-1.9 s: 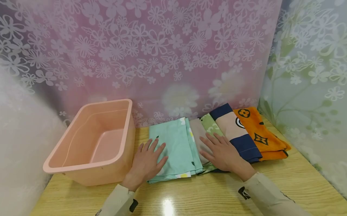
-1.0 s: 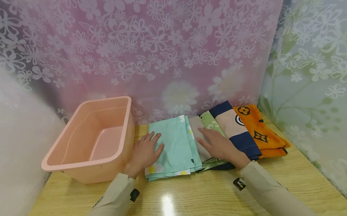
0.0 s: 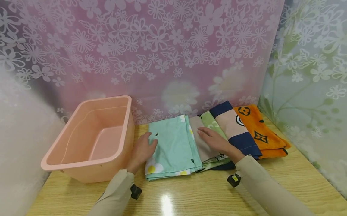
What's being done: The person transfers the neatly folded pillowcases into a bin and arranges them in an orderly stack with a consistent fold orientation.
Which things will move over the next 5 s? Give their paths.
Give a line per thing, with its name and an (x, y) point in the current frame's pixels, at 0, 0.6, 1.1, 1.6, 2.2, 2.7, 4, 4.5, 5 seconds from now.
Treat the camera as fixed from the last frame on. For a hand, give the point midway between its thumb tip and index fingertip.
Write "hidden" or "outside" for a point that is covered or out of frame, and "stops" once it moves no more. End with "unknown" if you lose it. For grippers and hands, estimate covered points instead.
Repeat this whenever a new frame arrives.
mint green daisy pillowcase: (172, 146) (172, 146) (172, 146) (172, 146) (172, 146) (172, 146) (172, 146) (174, 144) (178, 141)
left hand: (158, 135) (154, 137) (151, 138) (151, 140) (153, 144) (153, 141) (154, 139) (157, 135) (160, 130)
right hand: (202, 129) (201, 129) (200, 131) (198, 134) (195, 135) (191, 138) (190, 137) (193, 134) (198, 129)

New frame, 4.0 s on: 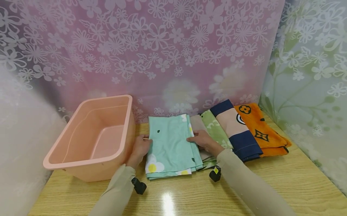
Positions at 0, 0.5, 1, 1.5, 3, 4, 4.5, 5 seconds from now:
mint green daisy pillowcase: (173, 145) (175, 143) (179, 140) (180, 137) (156, 124) (123, 124) (110, 126) (103, 127)
left hand: (155, 138) (158, 134) (160, 129) (161, 126) (135, 111) (107, 110) (96, 113) (89, 116)
right hand: (191, 136) (193, 133) (199, 128) (200, 123) (179, 107) (148, 108) (136, 111) (129, 114)

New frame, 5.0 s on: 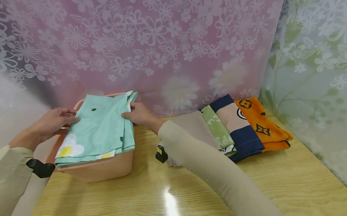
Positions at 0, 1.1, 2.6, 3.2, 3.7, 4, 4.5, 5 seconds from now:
mint green daisy pillowcase: (100, 127) (91, 126) (102, 140) (108, 139) stops
left hand: (85, 115) (74, 120) (75, 117) (90, 112) (111, 112) (123, 111) (149, 122) (166, 132)
right hand: (127, 112) (118, 113) (121, 112) (139, 109) (148, 110) (155, 111) (173, 113) (190, 117)

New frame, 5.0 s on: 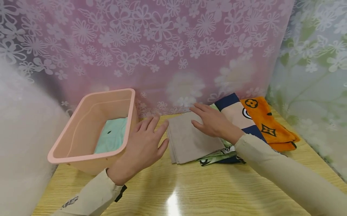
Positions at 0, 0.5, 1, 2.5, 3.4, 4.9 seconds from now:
plain beige-gray pillowcase: (191, 137) (191, 137) (191, 137) (191, 137) (191, 137) (198, 137)
left hand: (171, 130) (176, 134) (175, 135) (171, 132) (173, 134) (179, 134)
right hand: (195, 115) (207, 120) (211, 126) (216, 123) (216, 130) (212, 127)

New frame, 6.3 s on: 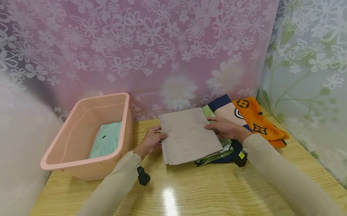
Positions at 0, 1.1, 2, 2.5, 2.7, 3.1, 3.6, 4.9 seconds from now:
plain beige-gray pillowcase: (189, 136) (193, 135) (188, 124) (173, 115) (166, 113) (149, 113) (126, 117) (93, 127)
left hand: (171, 130) (172, 128) (164, 116) (150, 110) (142, 110) (130, 106) (106, 107) (80, 119)
right hand: (208, 122) (215, 118) (213, 105) (200, 98) (195, 96) (177, 96) (154, 99) (123, 112)

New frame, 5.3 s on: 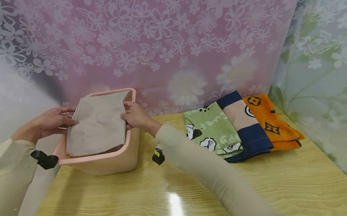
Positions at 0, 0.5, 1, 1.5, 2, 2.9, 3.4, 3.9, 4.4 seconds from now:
plain beige-gray pillowcase: (99, 124) (99, 124) (98, 125) (98, 124) (98, 126) (107, 140) stops
left hand: (85, 115) (86, 116) (86, 117) (86, 115) (86, 115) (112, 105) (140, 109) (168, 117) (182, 127)
right hand: (126, 108) (126, 109) (126, 109) (126, 109) (124, 112) (155, 105) (177, 108) (196, 111) (213, 114)

